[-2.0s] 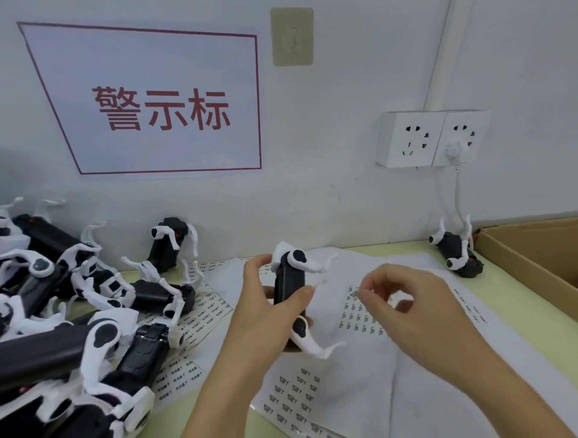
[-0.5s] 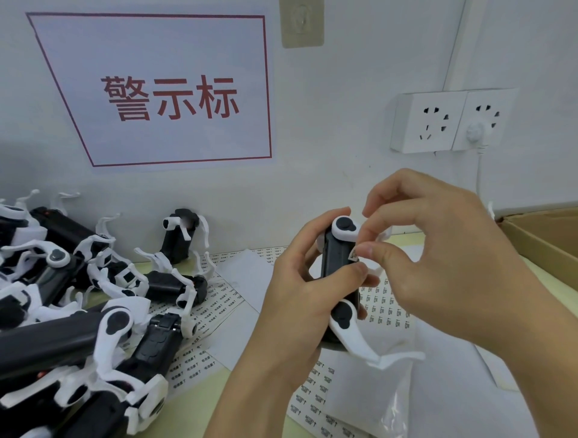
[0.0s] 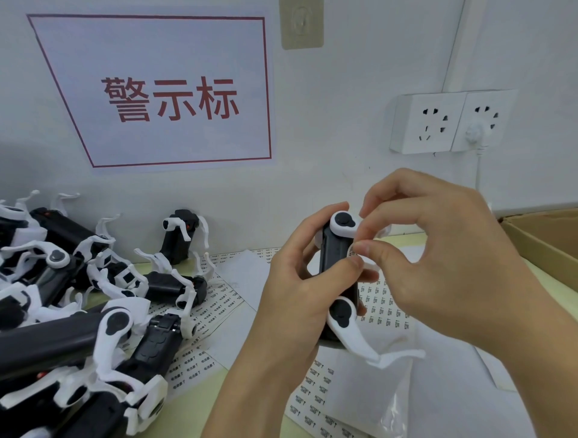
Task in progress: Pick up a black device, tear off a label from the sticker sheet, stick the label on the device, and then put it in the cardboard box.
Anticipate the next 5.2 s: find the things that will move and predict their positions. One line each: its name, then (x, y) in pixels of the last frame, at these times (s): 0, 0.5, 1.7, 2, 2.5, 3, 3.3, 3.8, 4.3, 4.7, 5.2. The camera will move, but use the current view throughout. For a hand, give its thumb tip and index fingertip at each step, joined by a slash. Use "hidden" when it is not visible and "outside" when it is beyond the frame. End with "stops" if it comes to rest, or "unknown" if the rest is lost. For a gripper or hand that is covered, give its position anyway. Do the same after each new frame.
small white printed label: (351, 252) (350, 249) hidden hidden hidden hidden (343, 241) (335, 254) (339, 245) (342, 245) (345, 246)
left hand: (363, 260)/(358, 206) (358, 257)/(359, 204) (354, 253)/(358, 204) (353, 255)/(357, 204) (356, 254)/(359, 202) (355, 260)/(360, 203) (348, 253)/(355, 196) (337, 242)/(351, 215) (328, 260)/(363, 214) (357, 259)/(363, 207) (325, 279)/(343, 205)
right hand: (358, 247)/(358, 253) (357, 245)/(358, 251) (352, 243)/(354, 249) (350, 244)/(352, 247) (346, 236)/(344, 243) (348, 225)/(357, 225) (349, 216)/(372, 222) (368, 222)/(350, 201) (335, 241)/(340, 203) (351, 246)/(346, 212) (350, 227)/(349, 217)

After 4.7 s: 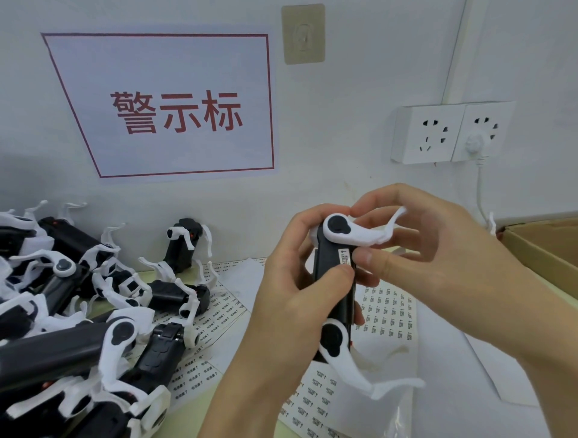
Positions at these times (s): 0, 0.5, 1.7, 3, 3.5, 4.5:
black and white robot dog: (334, 289) (332, 286) (311, 217) (408, 328) (353, 264) (375, 269)
small white printed label: (344, 257) (346, 258) (332, 219) hidden hidden hidden
left hand: (359, 271)/(364, 219) (327, 291)/(345, 217) (286, 238)/(280, 204) (372, 285)/(373, 289) (308, 240)/(332, 243) (330, 235)/(330, 225)
right hand: (353, 258)/(347, 225) (351, 240)/(351, 229) (354, 225)/(364, 239) (393, 242)/(364, 216) (374, 241)/(354, 214) (398, 267)/(353, 252)

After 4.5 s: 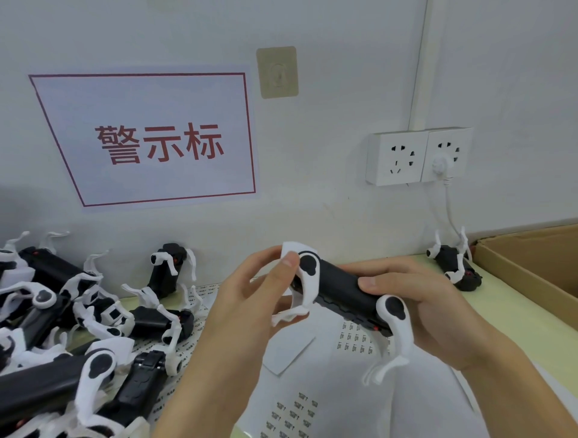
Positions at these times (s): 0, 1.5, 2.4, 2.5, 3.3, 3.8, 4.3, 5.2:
black and white robot dog: (343, 291) (307, 281) (280, 263) (282, 263) (279, 263) (259, 264) (242, 277) (292, 252)
small white printed label: hidden (307, 262) (293, 247) (296, 246) (301, 253) (308, 253) (360, 231) (361, 208)
left hand: (297, 262)/(302, 250) (318, 273)/(323, 244) (289, 245)/(267, 221) (285, 253)/(267, 220) (290, 253)/(276, 220) (268, 262)/(261, 225) (247, 256)/(251, 241) (228, 266)/(247, 258)
right hand: (365, 288)/(324, 275) (317, 265)/(296, 251) (287, 252)/(284, 267) (292, 251)/(291, 265) (298, 255)/(317, 280) (304, 269)/(318, 274) (354, 230)/(357, 249) (345, 237)/(368, 217)

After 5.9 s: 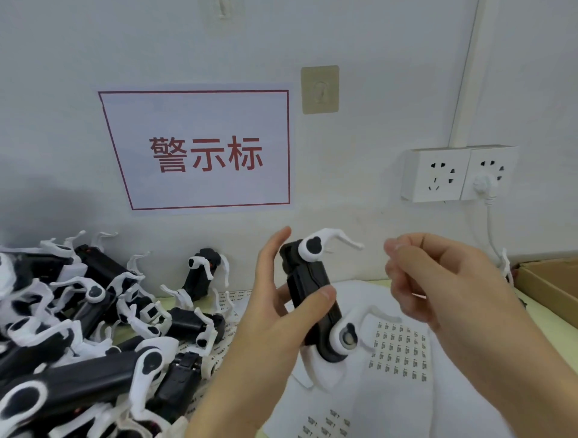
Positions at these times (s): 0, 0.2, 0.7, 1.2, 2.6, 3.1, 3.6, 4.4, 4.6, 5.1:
black and white robot dog: (314, 303) (315, 300) (325, 303) (331, 302) (333, 302) (332, 305) (312, 309) (313, 313) (329, 317) (343, 313)
small white printed label: (366, 252) (353, 257) (337, 268) (340, 267) hidden (344, 274) hidden hidden hidden hidden
left hand: (335, 301)/(298, 230) (336, 295)/(302, 230) (342, 301)/(318, 229) (349, 299)/(327, 231) (354, 296)/(333, 230) (347, 292)/(331, 229) (315, 283)/(312, 245) (330, 295)/(336, 255) (350, 314)/(343, 247) (374, 321)/(352, 244)
right hand: (372, 242)/(378, 264) (359, 254)/(356, 276) (343, 262)/(334, 283) (342, 262)/(327, 287) (342, 263)/(329, 295) (337, 280)/(350, 305) (326, 290)/(332, 302) (365, 267)/(358, 227) (351, 309)/(333, 250) (355, 322)/(339, 268)

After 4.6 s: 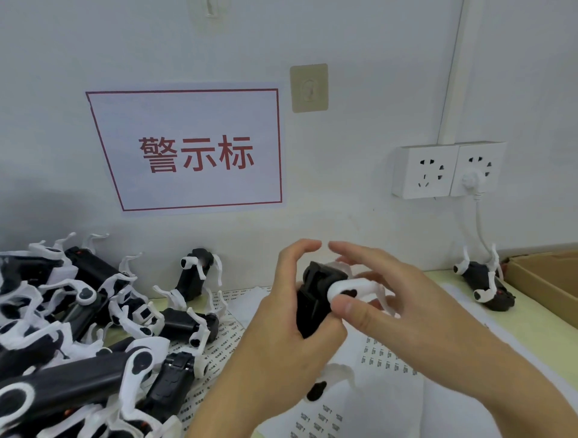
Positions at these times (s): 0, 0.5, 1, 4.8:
black and white robot dog: (318, 312) (331, 307) (331, 249) hidden
left hand: (339, 309)/(331, 242) (362, 314)/(341, 239) (312, 266)/(295, 237) (395, 381)/(401, 362)
right hand: (338, 303)/(322, 245) (342, 316)/(328, 263) (386, 231)/(359, 236) outside

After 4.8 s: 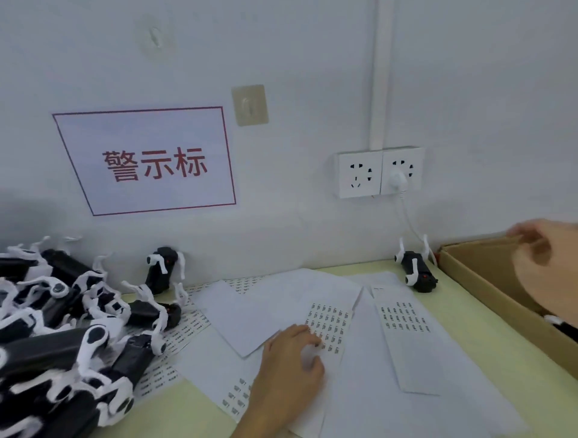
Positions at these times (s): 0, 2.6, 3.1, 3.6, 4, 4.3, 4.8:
black and white robot dog: (162, 269) (168, 261) (219, 303) (197, 323) (200, 332) (200, 332) (217, 332)
white sticker sheet: (321, 363) (321, 363) (321, 363) (321, 363) (321, 363) (321, 363) (304, 353)
left hand: (317, 352)/(325, 336) (203, 349)/(218, 340) (202, 332)/(167, 295) (203, 337)/(188, 315) (225, 354)/(192, 327) (200, 348)/(180, 319) (231, 345)/(233, 333)
right hand: (528, 257)/(505, 245) (180, 243)/(199, 260) (254, 292)/(246, 295) (250, 309)/(244, 295) (309, 343)/(348, 318) (309, 359)/(344, 316) (314, 338)/(311, 337)

